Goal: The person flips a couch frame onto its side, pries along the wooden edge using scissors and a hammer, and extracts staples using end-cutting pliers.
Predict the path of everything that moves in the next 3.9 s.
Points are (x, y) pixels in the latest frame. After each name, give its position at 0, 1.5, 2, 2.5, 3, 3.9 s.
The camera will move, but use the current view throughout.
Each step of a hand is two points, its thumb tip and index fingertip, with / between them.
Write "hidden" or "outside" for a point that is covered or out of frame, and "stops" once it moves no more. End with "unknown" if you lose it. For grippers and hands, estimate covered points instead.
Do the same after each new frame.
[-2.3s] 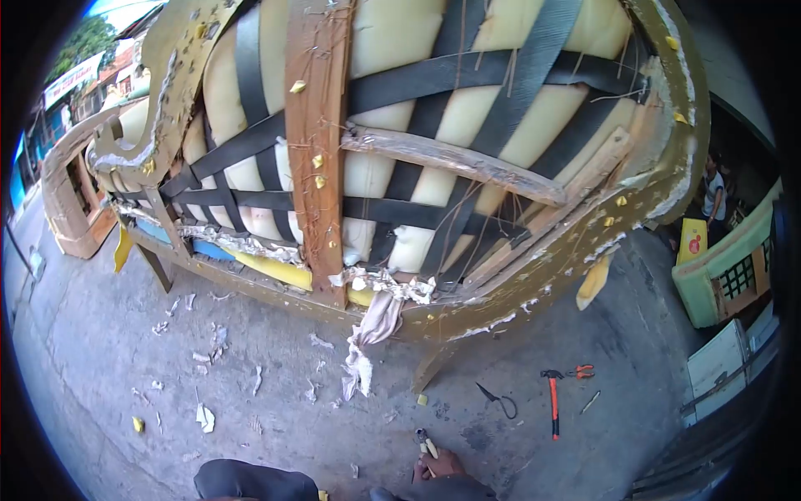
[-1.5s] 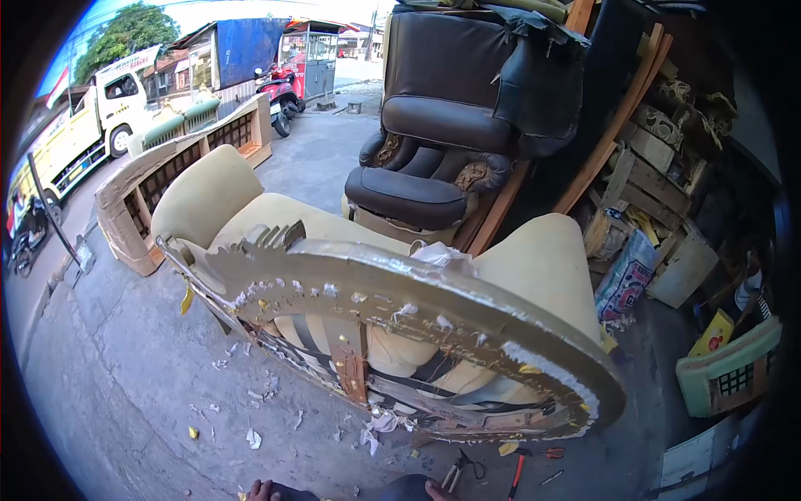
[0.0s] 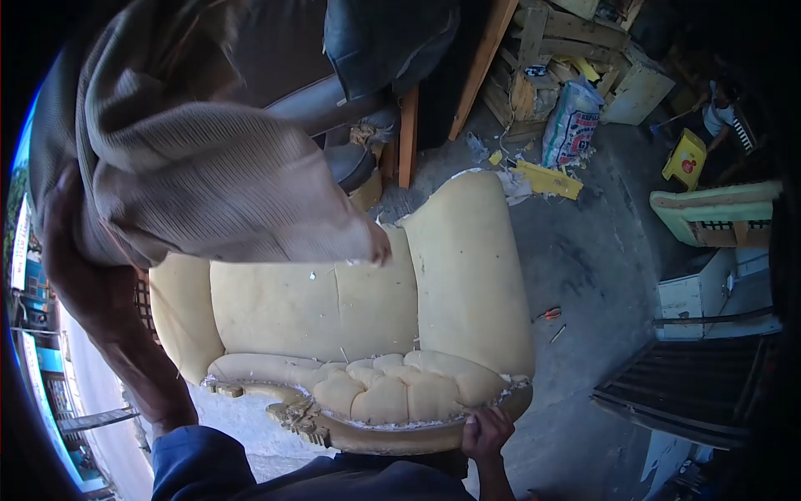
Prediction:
pale grey upholstery cloth: (200, 169) (577, 317) (566, 354) (515, 151) stops
left hand: (89, 195)/(124, 158) (563, 361)/(583, 317) (517, 452)/(518, 417) (426, 480)/(421, 471) outside outside
right hand: (469, 417)/(469, 411) (590, 314)/(593, 307) (583, 317)/(583, 310) (547, 399)/(547, 392) (499, 493)/(498, 489) (545, 479)/(546, 469)

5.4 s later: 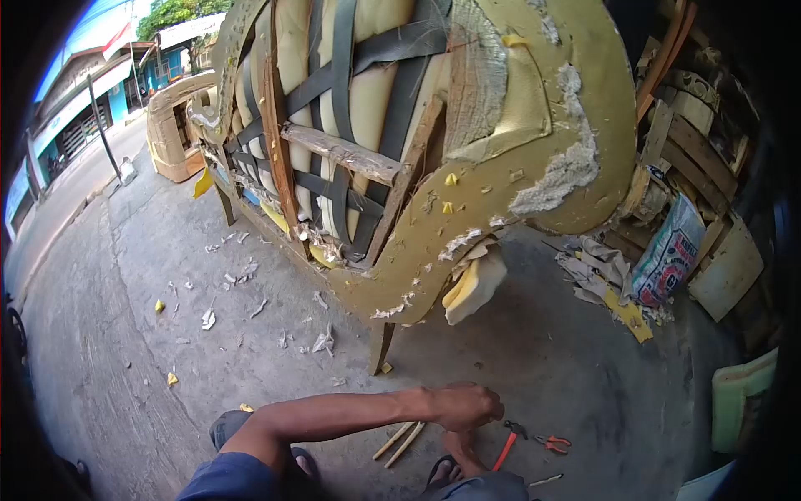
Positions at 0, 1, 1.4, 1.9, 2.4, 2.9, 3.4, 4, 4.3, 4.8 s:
black metal scissors: hidden (573, 325) (561, 297) (550, 276) (546, 286) (570, 294) (567, 281) (559, 282) stops
left hand: (481, 418)/(487, 415) (440, 401)/(474, 381) (349, 178)/(364, 159) (307, 168)/(271, 140) (313, 171)/(272, 141) (295, 172)/(269, 148) (293, 170)/(272, 150) (298, 176)/(274, 150) (300, 175)/(273, 151) (295, 185)/(272, 151)
right hand: (450, 431)/(453, 425) (556, 345)/(555, 313) (559, 317)/(567, 281) (537, 284)/(545, 260) (547, 287)/(531, 287) (555, 317)/(570, 283) (552, 297)/(568, 263) (542, 297)/(545, 277) (547, 294)/(552, 285) (518, 320)/(580, 262)

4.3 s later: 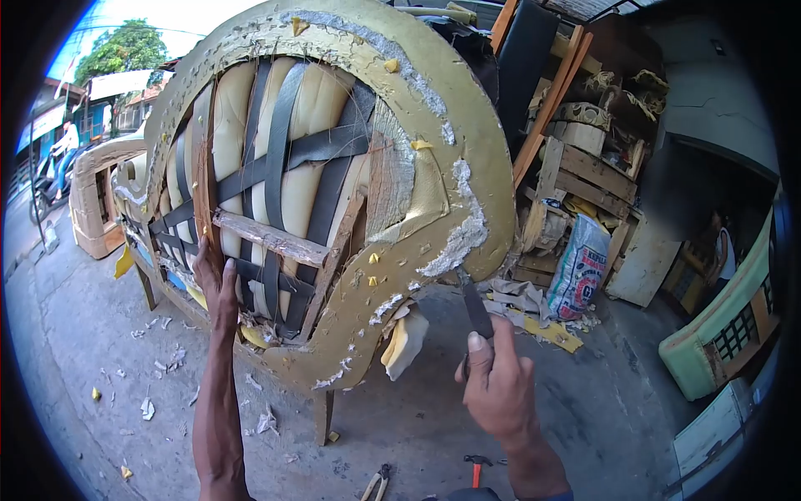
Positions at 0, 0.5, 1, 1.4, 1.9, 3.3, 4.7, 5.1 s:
black metal scissors: (478, 319) (473, 323) (494, 318) (478, 315) (468, 296) (482, 310) (491, 306) (459, 326)
left hand: (231, 260)/(204, 235) (227, 270)/(203, 235) (231, 274)/(202, 235) (235, 275)/(206, 236) (230, 267)/(204, 233) (223, 276)/(202, 236) (211, 270)/(201, 236) (211, 269)/(201, 235)
right hand: (467, 331)/(469, 324) (448, 358)/(488, 301) (506, 358)/(484, 317) (478, 334)/(463, 315) (469, 323)/(473, 295) (487, 320)/(469, 321) (497, 311)/(485, 341) (456, 333)/(464, 328)

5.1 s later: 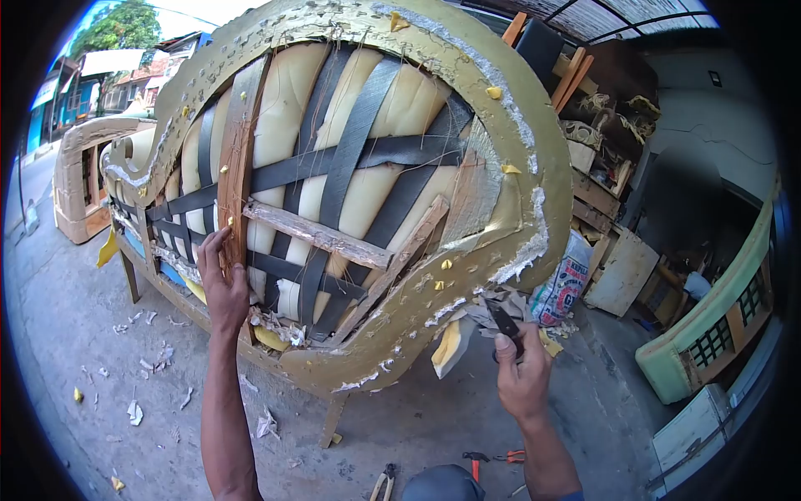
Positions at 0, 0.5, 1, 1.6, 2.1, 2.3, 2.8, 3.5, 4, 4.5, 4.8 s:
black metal scissors: (506, 326) (490, 313) (498, 330) (492, 315) (486, 303) (499, 325) (475, 402) (498, 417) (549, 353) (530, 336) (534, 335)
orange-handled claw hammer: (476, 467) (476, 467) (476, 467) (476, 467) (476, 467) (476, 467) (476, 467) (472, 472) (457, 464) (459, 444) (492, 424)
left hand: (233, 265)/(226, 226) (237, 269)/(228, 227) (450, 342)/(453, 335) (493, 326)/(490, 323) (491, 305)/(496, 307) (499, 326)/(502, 323) (516, 428)/(537, 397) (503, 438)/(504, 396) (563, 370)/(570, 352) (571, 365)/(555, 345) (572, 357)/(559, 338)
right hand: (505, 332)/(508, 328) (495, 329)/(498, 321) (502, 340)/(498, 348) (498, 337)/(499, 340) (495, 314)/(494, 312) (515, 329)/(510, 327) (488, 416)/(498, 388) (465, 475)/(482, 468) (454, 465)/(455, 465) (459, 450)/(461, 447) (491, 420)/(495, 417)

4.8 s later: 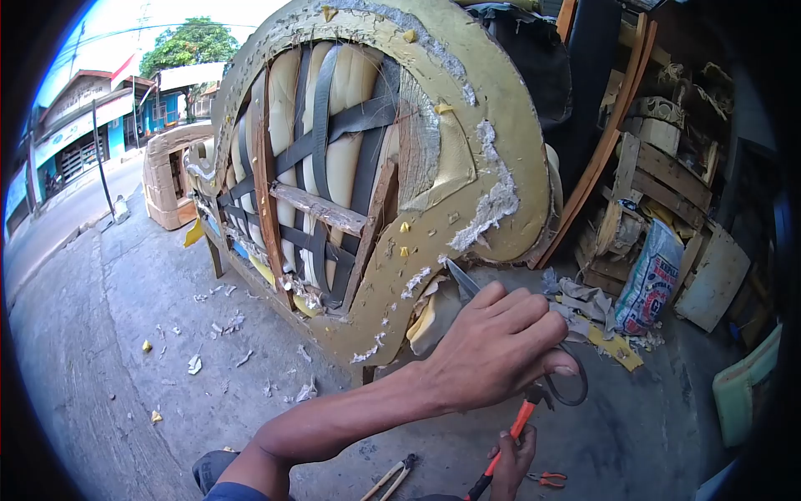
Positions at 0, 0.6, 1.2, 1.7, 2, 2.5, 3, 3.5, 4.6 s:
black metal scissors: (511, 326) (517, 316) (499, 306) (483, 347) (485, 350) (494, 330) (490, 330) (474, 309) (481, 347)
orange-handled claw hammer: (513, 436) (583, 452) (559, 431) (539, 436) (537, 439) (574, 462) (546, 440) (535, 438) (541, 456)
left hand: (567, 370)/(548, 338) (561, 339)/(553, 321) (551, 334)/(570, 321) (516, 368)/(517, 358) (547, 373)/(534, 374) (560, 344)/(545, 342) (552, 349)/(540, 352) (523, 333)/(529, 325) (539, 369)/(526, 373)
right hand: (504, 431)/(511, 428) (608, 456)/(583, 438) (563, 428)/(540, 430) (534, 432)/(522, 437) (521, 437)/(516, 437) (569, 460)/(547, 447) (547, 443)/(522, 428) (533, 463)/(521, 438) (528, 472)/(517, 446)

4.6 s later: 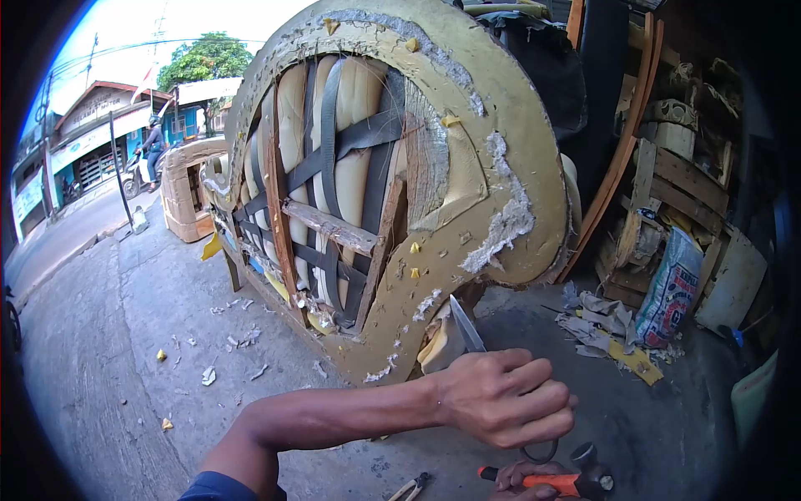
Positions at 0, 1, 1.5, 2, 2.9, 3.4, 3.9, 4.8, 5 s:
black metal scissors: (493, 373) (488, 365) (503, 338) (502, 336) (494, 337) (450, 334) (470, 440) (474, 365) (480, 365)
orange-handled claw hammer: (553, 482) (562, 494) (564, 469) (546, 443) (544, 455) (557, 473) (468, 477) (473, 476) (492, 457)
left hand: (554, 396)/(540, 401) (547, 388)/(548, 385) (561, 348)/(561, 347) (552, 353)/(559, 342) (533, 379)/(550, 356) (479, 371)/(491, 357) (473, 446)/(478, 428) (504, 453)/(497, 417) (516, 448)/(511, 415)
right hand: (538, 498)/(530, 470) outside/(523, 482) (571, 457)/(543, 450) (576, 437)/(545, 435) (561, 447)/(533, 450) (564, 468)/(539, 468) (463, 476)/(458, 485) (462, 478)/(463, 480) (479, 458)/(475, 463)

